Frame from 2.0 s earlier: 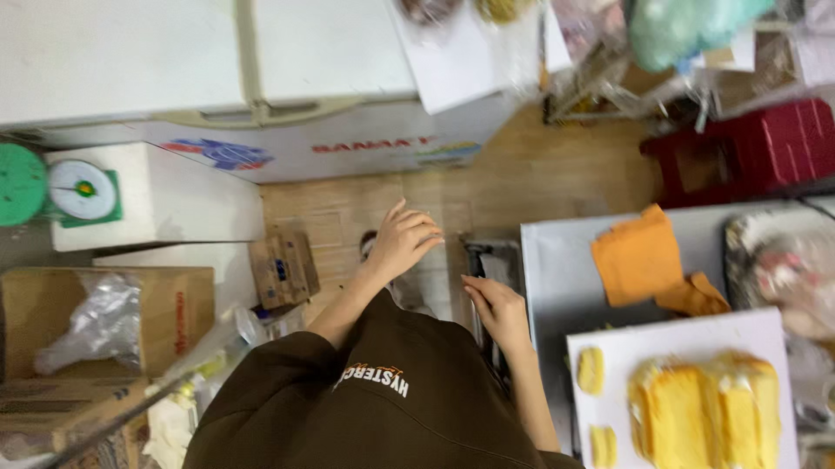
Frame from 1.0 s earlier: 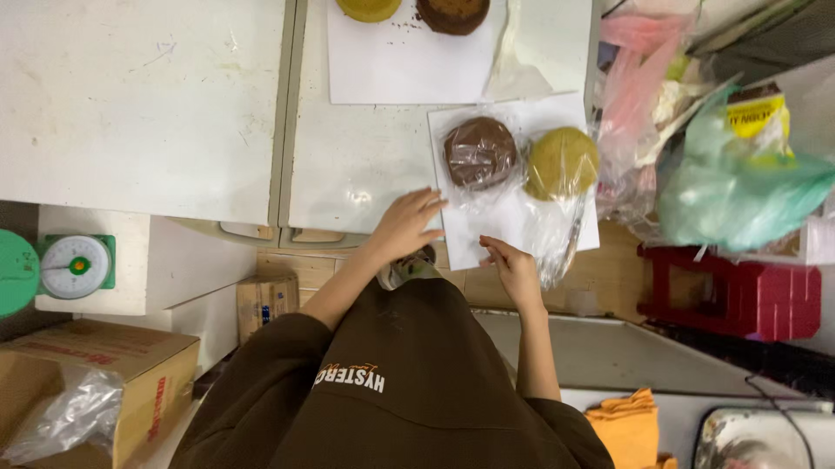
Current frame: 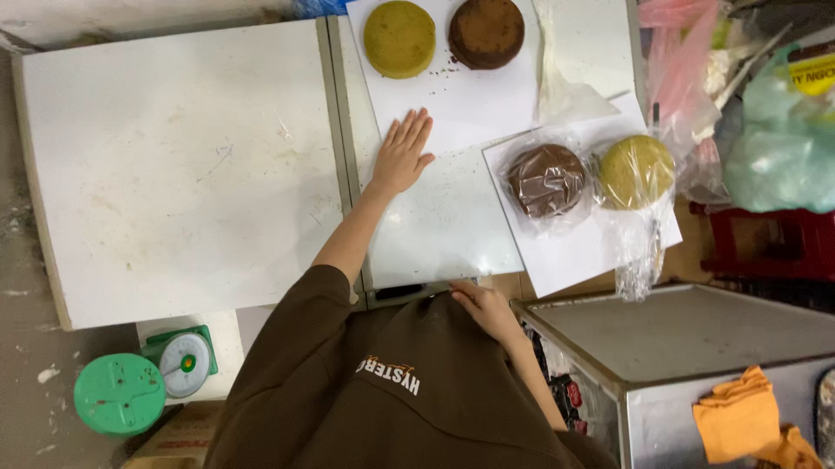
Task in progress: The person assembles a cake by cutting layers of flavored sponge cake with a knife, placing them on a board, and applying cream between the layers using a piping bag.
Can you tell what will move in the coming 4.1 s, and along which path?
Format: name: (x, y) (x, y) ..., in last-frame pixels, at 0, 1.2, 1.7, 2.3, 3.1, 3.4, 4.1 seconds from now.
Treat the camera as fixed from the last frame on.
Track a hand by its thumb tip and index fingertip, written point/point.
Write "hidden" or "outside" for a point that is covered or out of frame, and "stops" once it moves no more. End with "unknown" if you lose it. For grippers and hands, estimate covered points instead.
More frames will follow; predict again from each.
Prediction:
white square cake board: (446, 68) (384, 191) (387, 202) stops
unwrapped round chocolate sponge: (485, 31) (367, 162) (352, 175) stops
round green sponge cake: (399, 39) (395, 250) (392, 263) (377, 269) (375, 265) stops
long wooden-handled knife: (656, 234) (663, 235) (736, 189) (432, 268) (422, 285) (415, 292) (370, 272)
left hand: (435, 156)/(430, 118) (507, 275)/(482, 224) (421, 261)/(383, 236) (411, 257)/(378, 228) (406, 258)/(377, 230) (408, 258)/(378, 228) (413, 264)/(381, 227)
right hand: (455, 297)/(452, 281) (676, 274)/(681, 270) (703, 253)/(690, 259) (467, 317)/(459, 325) (451, 323)/(449, 333) (451, 332)/(450, 343) (418, 301)/(419, 313)

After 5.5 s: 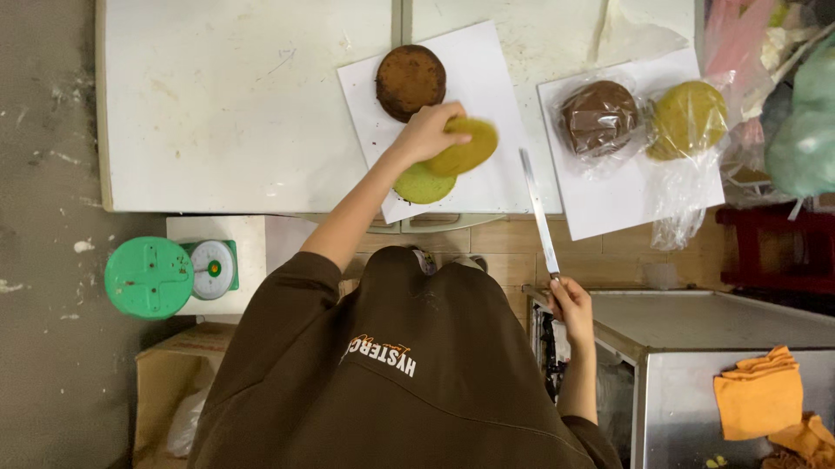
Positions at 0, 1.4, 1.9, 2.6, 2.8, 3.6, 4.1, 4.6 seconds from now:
thin green sponge layer: (461, 146) (572, 241) (582, 345) outside outside (716, 454) (605, 269) (517, 152)
long wooden-handled knife: (540, 221) (671, 297) (671, 297) (671, 297) (671, 297) (707, 271) (730, 255) (578, 122)
left hand: (466, 140)/(460, 123) (544, 260)/(551, 238) (567, 375)/(568, 334) outside outside (703, 455)/(707, 424) (610, 266)/(607, 242) (509, 190)/(511, 138)
right hand: (554, 283)/(549, 286) (633, 270)/(586, 222) (639, 408)/(615, 346) outside outside outside (653, 291)/(670, 272) (559, 198)/(584, 152)

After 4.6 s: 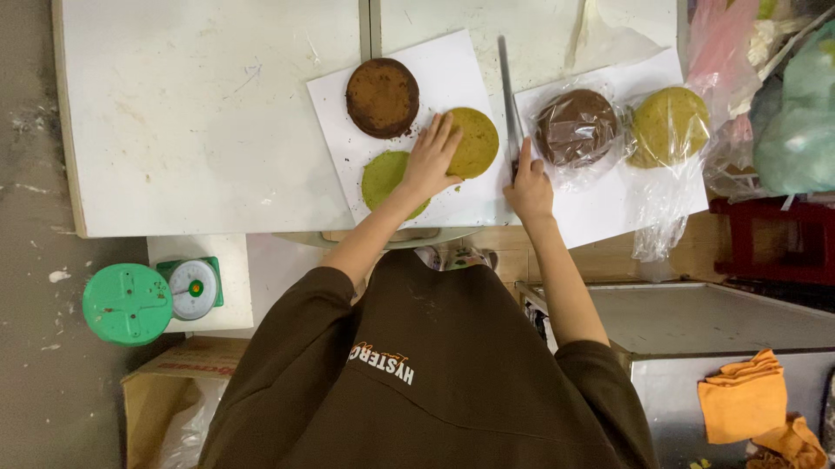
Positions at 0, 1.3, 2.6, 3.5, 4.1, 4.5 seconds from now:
thin green sponge layer: (465, 142) (450, 119) (626, 295) outside outside outside
long wooden-handled knife: (510, 111) (461, 137) (796, 383) stops
white rectangular cake board: (675, 369) (675, 369) (675, 369) (675, 369) outside outside
layered yellow sponge cake: (701, 359) (701, 359) (701, 359) (701, 359) outside outside
left hand: (461, 181)/(456, 127) (462, 155)/(450, 98) (617, 291)/(626, 261) outside outside outside
right hand: (513, 184)/(532, 135) (470, 200)/(479, 198) (646, 319)/(648, 294) outside outside outside

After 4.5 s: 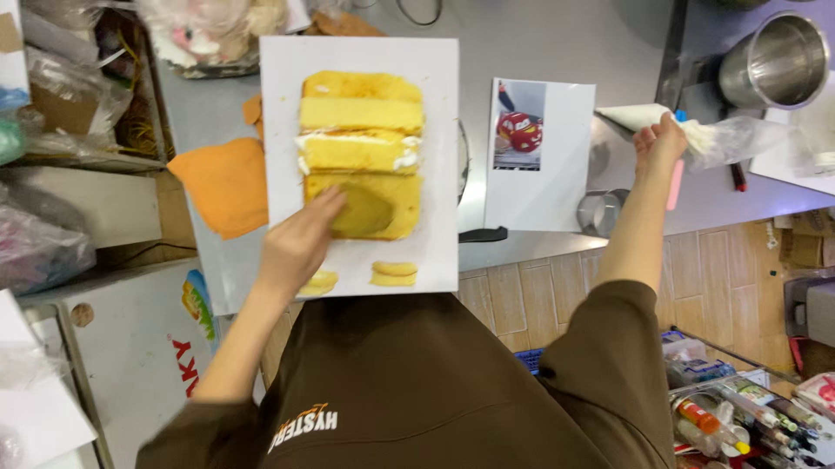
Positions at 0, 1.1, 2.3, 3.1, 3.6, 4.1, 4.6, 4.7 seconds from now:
thin green sponge layer: (355, 211) (300, 242) (216, 300) (256, 285) (281, 269) (303, 183) (365, 202) (364, 204)
piping bag of white cream: (672, 130) (671, 108) (337, 270) (410, 245) (459, 236) (498, 261) (538, 283) (535, 281)
left hand: (321, 223)/(339, 195) (248, 274)/(275, 217) (157, 329)/(194, 277) (201, 315)/(237, 266) (234, 288)/(266, 247) (298, 225)/(285, 190) (364, 232)/(372, 200) (363, 238)/(369, 200)
right hand: (675, 101)/(668, 107) (664, 82)/(669, 79) (403, 226)/(393, 228) (455, 198)/(444, 210) (491, 197)/(474, 208) (534, 227)/(504, 231) (583, 257)/(546, 266) (577, 252)/(541, 264)

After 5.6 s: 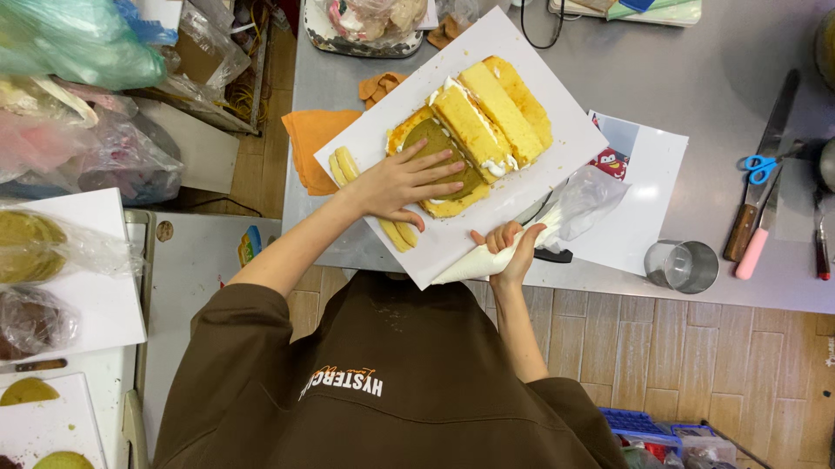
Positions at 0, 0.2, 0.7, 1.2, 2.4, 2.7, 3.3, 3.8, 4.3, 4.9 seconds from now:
thin green sponge layer: (437, 159) (439, 155) (447, 176) (463, 185) stops
piping bag of white cream: (515, 248) (512, 248) (539, 242) (542, 247) (596, 214) (616, 194) (595, 233) (562, 254) (618, 245) (624, 215)
white rectangular cake board: (461, 147) (462, 145) (459, 156) (464, 159) (463, 161) (463, 161) (460, 158) (471, 164) (478, 166) (461, 163)
layered yellow sponge cake: (472, 135) (473, 133) (469, 140) (467, 145) (465, 143) (465, 143) (466, 146) (466, 152) (470, 154) (462, 150)
small yellow sponge strip: (343, 167) (343, 167) (343, 167) (343, 167) (343, 167) (343, 167) (343, 167) (343, 167) (343, 167) (456, 272)
left hand: (421, 237)/(460, 185) (418, 233)/(456, 181) (425, 201)/(422, 138) (459, 219)/(477, 195) (362, 242)/(361, 215) (361, 242)/(360, 219) (386, 262)/(389, 235) (409, 261)/(413, 241) (402, 252)/(407, 242) (449, 299)/(452, 260)
right hand: (548, 227)/(511, 246) (543, 225)/(507, 244) (576, 211)/(539, 234) (576, 206)/(538, 230) (627, 203)/(585, 216) (651, 180)/(610, 196) (631, 234)/(578, 215) (583, 245)/(543, 247) (643, 233)/(601, 240) (695, 200)/(650, 214)

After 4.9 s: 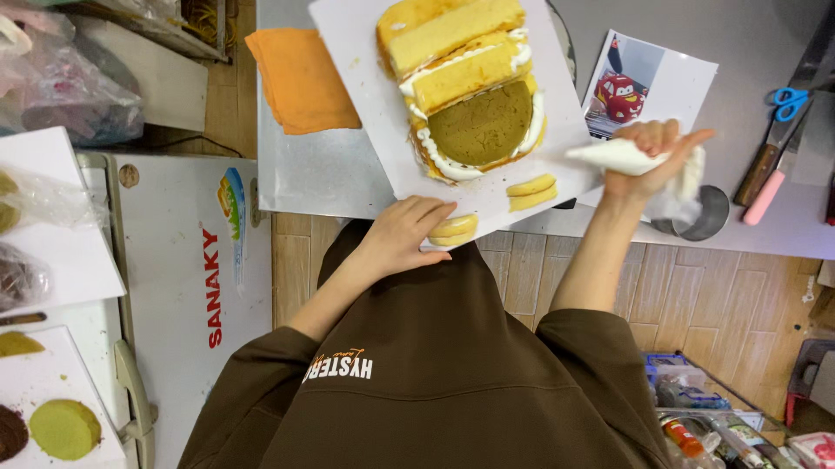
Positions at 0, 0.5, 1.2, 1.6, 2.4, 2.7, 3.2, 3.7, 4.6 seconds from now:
piping bag of white cream: (639, 159) (590, 160) (585, 159) (585, 155) (584, 156) (586, 153) (585, 153) (586, 152) (640, 169)
small yellow sponge strip: (453, 231) (397, 217) (412, 163) (412, 159) (414, 151) (416, 155) (417, 152) (419, 147) (420, 143)
left hand: (444, 254)/(448, 212) (391, 226)/(405, 201) (406, 153)/(418, 153) (400, 157)/(419, 152) (431, 175)/(421, 142) (410, 164)/(425, 147) (412, 163)/(423, 152) (437, 167)/(405, 119) (414, 204)/(406, 176)
right hand: (722, 142)/(669, 157) (650, 129)/(613, 156) (654, 132)/(612, 156) (656, 134)/(611, 156) (657, 136)/(610, 157) (659, 133)/(612, 154) (660, 133)/(613, 153) (658, 131)/(611, 153) (704, 155)/(644, 166)

